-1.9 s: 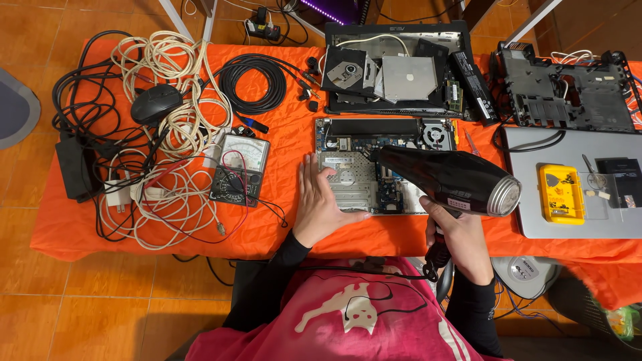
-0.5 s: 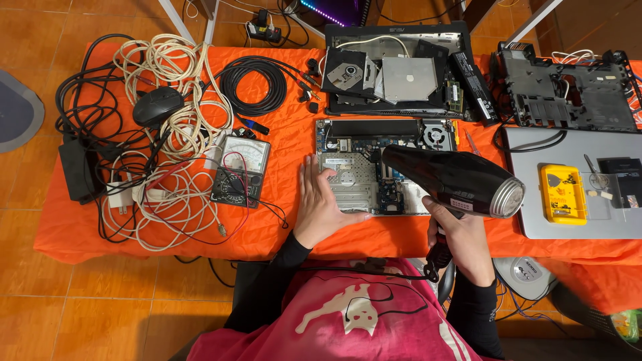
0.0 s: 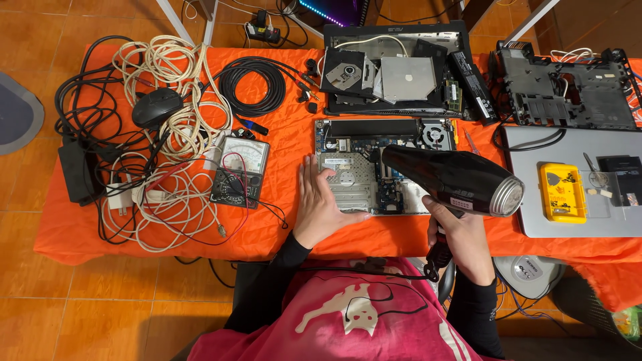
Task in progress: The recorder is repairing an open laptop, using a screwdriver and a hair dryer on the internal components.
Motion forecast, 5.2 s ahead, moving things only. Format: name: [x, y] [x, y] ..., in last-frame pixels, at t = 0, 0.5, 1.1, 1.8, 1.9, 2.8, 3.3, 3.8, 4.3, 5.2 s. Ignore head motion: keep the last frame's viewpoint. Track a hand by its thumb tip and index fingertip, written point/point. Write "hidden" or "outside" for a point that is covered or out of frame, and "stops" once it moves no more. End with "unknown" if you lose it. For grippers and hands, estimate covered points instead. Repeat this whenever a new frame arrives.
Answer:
black hair dryer: [460, 183] [460, 183] [460, 183] [499, 197] [494, 204] [469, 228] [470, 222] [478, 220] stops
left hand: [366, 213]/[330, 170] [366, 213]/[330, 170] [366, 213]/[330, 170] [367, 213]/[331, 170] [368, 214]/[332, 170] [331, 180]/[328, 169] stops
right hand: [427, 202]/[429, 204] [427, 202]/[429, 204] [428, 202]/[429, 204] [465, 217]/[465, 227] [466, 225]/[468, 244] [442, 255]/[443, 267] [443, 247]/[451, 269] [448, 246]/[448, 263] [444, 242]/[451, 262] [446, 240]/[453, 256]

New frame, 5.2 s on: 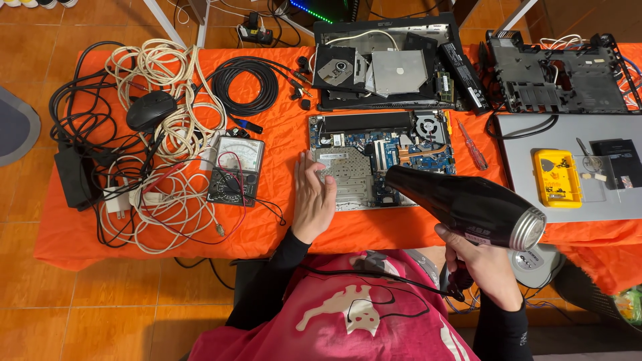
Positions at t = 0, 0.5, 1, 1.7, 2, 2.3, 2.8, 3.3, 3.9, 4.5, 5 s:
black hair dryer: [473, 208] [483, 211] [484, 208] [478, 209] [476, 207] [464, 210] [466, 211] [465, 213] [531, 213] [542, 212] [536, 200]
right hand: [441, 232]/[448, 248] [449, 234]/[457, 252] [452, 232]/[459, 257] [445, 231]/[454, 257] [445, 231]/[451, 251] [436, 233]/[445, 252] [436, 236]/[448, 259] [439, 239]/[447, 259] [500, 239]/[504, 255] [510, 246]/[509, 251] [501, 226]/[506, 237]

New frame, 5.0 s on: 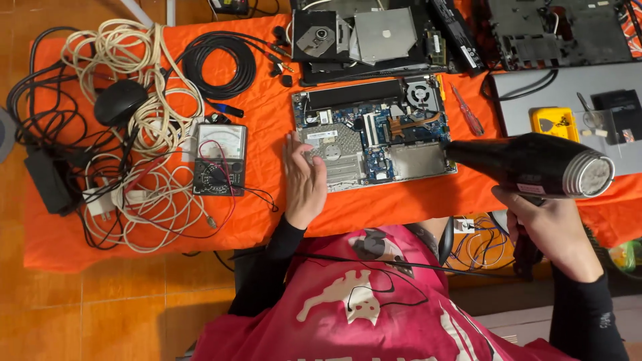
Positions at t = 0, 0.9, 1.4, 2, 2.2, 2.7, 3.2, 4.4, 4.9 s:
black hair dryer: [535, 166] [516, 129] [507, 98] [485, 99] [463, 124] [410, 157] [384, 164] [388, 141] [388, 133]
left hand: [318, 157]/[311, 147] [320, 159]/[314, 149] [321, 161]/[314, 150] [321, 160]/[314, 149] [321, 160]/[313, 148] [301, 155]/[302, 143] [276, 158]/[292, 141] [270, 167]/[280, 149] [276, 165]/[294, 150]
right hand: [499, 195]/[503, 206] [481, 159]/[489, 164] [478, 130]/[477, 129] [460, 131]/[463, 134] [443, 155]/[447, 154] [396, 191]/[396, 187] [373, 200]/[373, 188] [374, 179]/[377, 180] [373, 167]/[380, 169]

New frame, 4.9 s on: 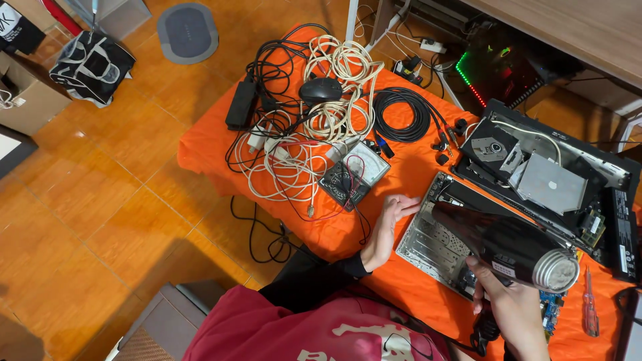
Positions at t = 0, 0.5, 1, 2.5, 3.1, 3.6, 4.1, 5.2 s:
black hair dryer: [507, 247] [520, 251] [519, 248] [529, 217] [557, 195] [544, 215] [601, 325] outside
left hand: [390, 201]/[408, 201] [396, 203]/[411, 204] [401, 203]/[416, 203] [397, 207]/[411, 206] [440, 344]/[449, 353] outside outside [370, 358]/[420, 360]
right hand: [473, 263]/[475, 269] [480, 268]/[481, 271] [479, 264]/[480, 269] [481, 237]/[481, 240] [505, 214]/[504, 215] [517, 217]/[516, 225] [555, 353]/outside [589, 344]/[595, 350]

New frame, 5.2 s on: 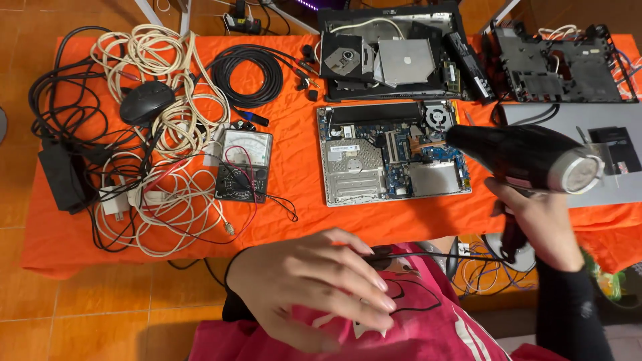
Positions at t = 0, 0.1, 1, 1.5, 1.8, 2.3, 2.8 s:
black hair dryer: [525, 158] [501, 143] [278, 46] [301, 97] [282, 102] [276, 46] [276, 46]
left hand: [333, 358]/[372, 329] [328, 335]/[366, 310] [192, 265]/[191, 232] [259, 169]/[251, 153] [245, 158]/[238, 143] [243, 248]/[219, 245] [308, 182]/[303, 163]
right hand: [493, 183]/[498, 184] [474, 175]/[473, 179] [282, 60]/[280, 80] [288, 85]/[287, 96] [281, 91]/[281, 92] [434, 92]/[424, 92] [433, 92]/[423, 86]

